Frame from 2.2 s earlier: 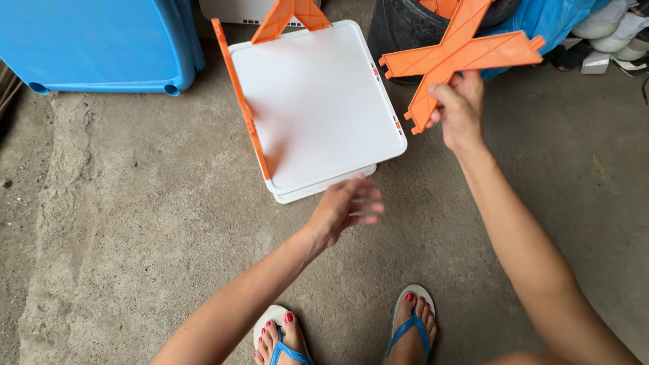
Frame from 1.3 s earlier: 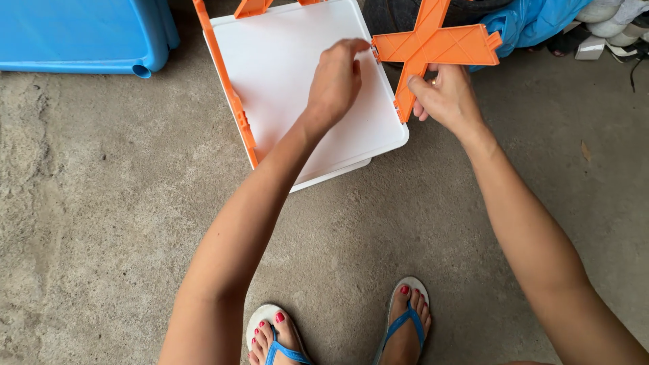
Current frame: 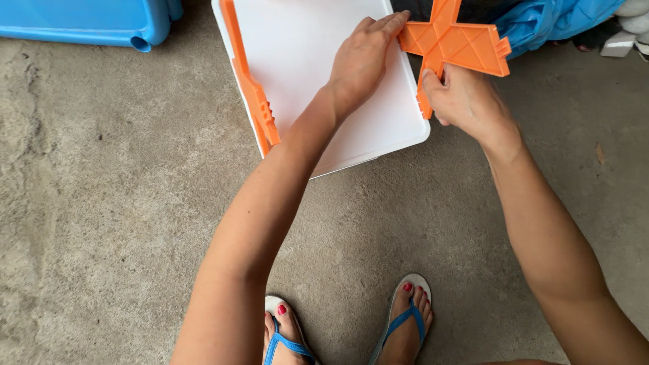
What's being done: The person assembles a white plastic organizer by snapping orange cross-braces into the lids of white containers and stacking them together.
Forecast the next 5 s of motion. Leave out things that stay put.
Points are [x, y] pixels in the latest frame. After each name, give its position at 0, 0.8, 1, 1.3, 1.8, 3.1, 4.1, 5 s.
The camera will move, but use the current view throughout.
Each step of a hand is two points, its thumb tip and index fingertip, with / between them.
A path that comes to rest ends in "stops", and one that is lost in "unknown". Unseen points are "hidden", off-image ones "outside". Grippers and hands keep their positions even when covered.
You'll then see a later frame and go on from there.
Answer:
orange cross-brace: [442, 41] [440, 48] [438, 49] [442, 39] [487, 97] [542, 163] stops
white and orange tiered organizer: [314, 76] [314, 76] [309, 78] [315, 70] [373, 110] [459, 134] stops
left hand: [372, 49]/[403, 9] [405, 47]/[412, 45] [405, 45]/[410, 42] [389, 84]/[414, 42] [340, 176]/[313, 120] [346, 39]/[344, 9] outside outside
right hand: [424, 69]/[431, 88] [420, 79]/[422, 93] [418, 76]/[417, 92] [425, 74]/[421, 82] [475, 122]/[464, 131] outside outside outside

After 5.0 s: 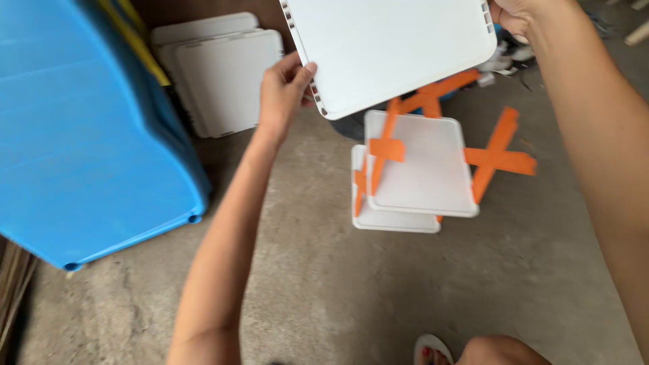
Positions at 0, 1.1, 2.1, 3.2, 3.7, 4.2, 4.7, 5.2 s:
white and orange tiered organizer: [418, 170] [418, 170] [424, 208] [419, 211] [423, 221] [434, 221] stops
white square plastic lid: [390, 46] [529, 125] [490, 139] [491, 142] [520, 144] [527, 140] stops
left hand: [314, 62]/[316, 53] [423, 195]/[424, 170] [435, 169]/[438, 149] [438, 152]/[438, 146] [440, 161]/[427, 154] [451, 154]/[432, 146] [456, 149]/[433, 141] [446, 148]/[426, 151]
right hand: outside [585, 90]/[574, 99] [543, 95]/[541, 102] [541, 100]/[538, 106] [559, 101]/[553, 103] [568, 103]/[564, 108] stops

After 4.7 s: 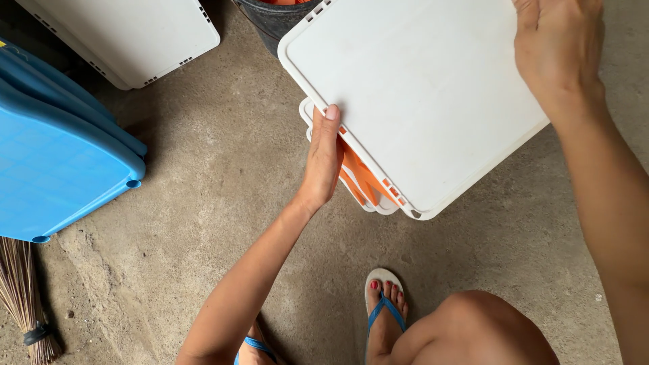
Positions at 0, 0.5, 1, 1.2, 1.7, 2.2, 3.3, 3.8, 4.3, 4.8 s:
white and orange tiered organizer: [360, 182] [362, 178] [355, 179] [356, 179] [351, 168] [354, 161] [384, 161] [377, 177] [378, 180] [371, 179]
white square plastic lid: [421, 89] [430, 90] [424, 90] [425, 89] [416, 91] [420, 65] [497, 102] [483, 135] [470, 117] [457, 118]
left hand: [334, 111]/[333, 88] [327, 107]/[336, 98] [326, 107]/[338, 85] [331, 105]/[342, 85] [382, 146]/[319, 103] [297, 118]/[287, 83] [359, 167]/[341, 131] [354, 180]/[330, 133] [372, 98]/[388, 82] [368, 98]/[383, 78]
right hand: outside/[535, 4] outside/[526, 6] [518, 1]/[527, 22] [518, 3]/[530, 24] [501, 7]/[514, 22] outside/[526, 5] outside [446, 66]/[463, 41] [386, 142]/[398, 95] [378, 146]/[389, 101]

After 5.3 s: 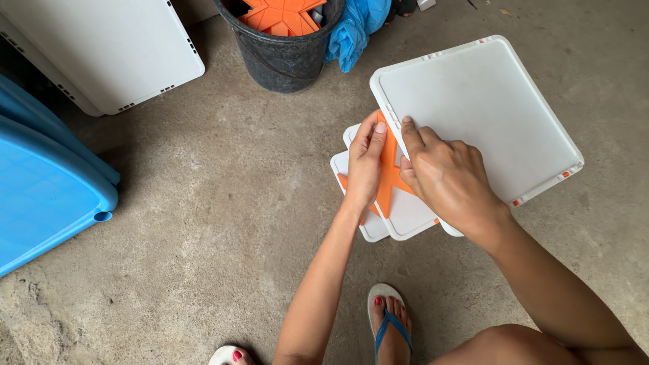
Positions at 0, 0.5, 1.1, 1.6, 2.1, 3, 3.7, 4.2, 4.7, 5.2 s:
white and orange tiered organizer: [396, 195] [396, 193] [404, 184] [390, 156] [390, 158] [388, 157] [404, 168] [396, 166] [385, 182] [400, 190]
white square plastic lid: [477, 132] [487, 125] [484, 126] [490, 113] [494, 114] [492, 113] [494, 107] [487, 104] [396, 91] [417, 100]
left hand: [381, 126]/[390, 109] [375, 123]/[392, 116] [388, 118]/[394, 123] [429, 195]/[408, 164] [429, 195]/[421, 170] [419, 202]/[419, 176] [368, 145]/[362, 127] [390, 68]/[383, 85] [344, 25]/[321, 38] [367, 165]/[432, 124]
right hand: [406, 165]/[411, 120] [419, 164]/[414, 122] [445, 155]/[421, 133] [446, 245]/[433, 170] [456, 225]/[444, 173] [461, 218]/[443, 173] [439, 214]/[437, 168] [414, 193]/[421, 154] [466, 90]/[472, 44] [433, 37]/[434, 44]

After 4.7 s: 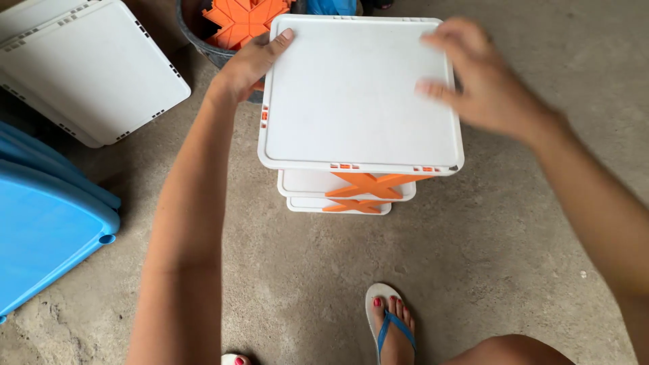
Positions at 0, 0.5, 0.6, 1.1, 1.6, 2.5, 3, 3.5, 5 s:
orange cross-brace: hidden hidden hidden hidden [329, 165] [342, 151] [351, 142] [351, 142] [335, 150]
white and orange tiered organizer: [350, 188] [355, 199] [344, 202] [303, 235] [330, 170] [339, 159] [344, 152] [344, 152] [302, 151]
white square plastic lid: [360, 93] [371, 105] [373, 112] [311, 145] [329, 67] [334, 56] [334, 56] [334, 56] [327, 62]
left hand: [296, 33]/[286, 45] [324, 174]/[375, 133] [288, 138]/[352, 123] [231, 66]/[229, 81] [351, 6]/[342, 6] [386, 149]/[409, 96] [356, 117]/[355, 50] [307, 182]/[335, 92] [320, 181]/[327, 139]
right hand: [422, 91]/[426, 42] [397, 33]/[404, 39] [408, 43]/[418, 52] [412, 162]/[406, 174] [341, 127]/[329, 136] [389, 139]/[378, 129] [413, 121]/[415, 119] [340, 156]/[342, 149] [392, 21]/[393, 35]

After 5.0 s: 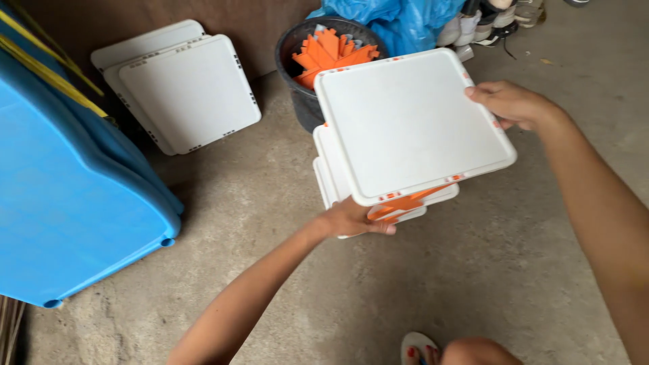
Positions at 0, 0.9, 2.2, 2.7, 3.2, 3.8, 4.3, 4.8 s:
orange cross-brace: [406, 203] [492, 207] [492, 207] [505, 213] [515, 212] [530, 209] stops
white and orange tiered organizer: [370, 198] [440, 175] [440, 175] [444, 188] [439, 219] stops
white square plastic lid: [411, 124] [514, 119] [514, 119] [504, 124] [452, 136] [487, 137] stops
orange cross-brace: hidden [345, 54] [374, 36] [527, 30] [499, 73] [450, 65] [433, 68] [476, 68]
left hand: [392, 231]/[400, 192] [368, 127]/[374, 127] [389, 142]/[382, 103] [431, 109]/[426, 92] [384, 184]/[372, 153] [418, 175]/[403, 149] [420, 150]/[401, 129] [378, 158]/[390, 137]
right hand: [470, 92]/[466, 102] [454, 34]/[452, 28] [400, 44]/[409, 23] [506, 69]/[503, 51] [441, 127]/[434, 99] [434, 102]/[427, 59] [446, 113]/[443, 50] [433, 111]/[426, 80]

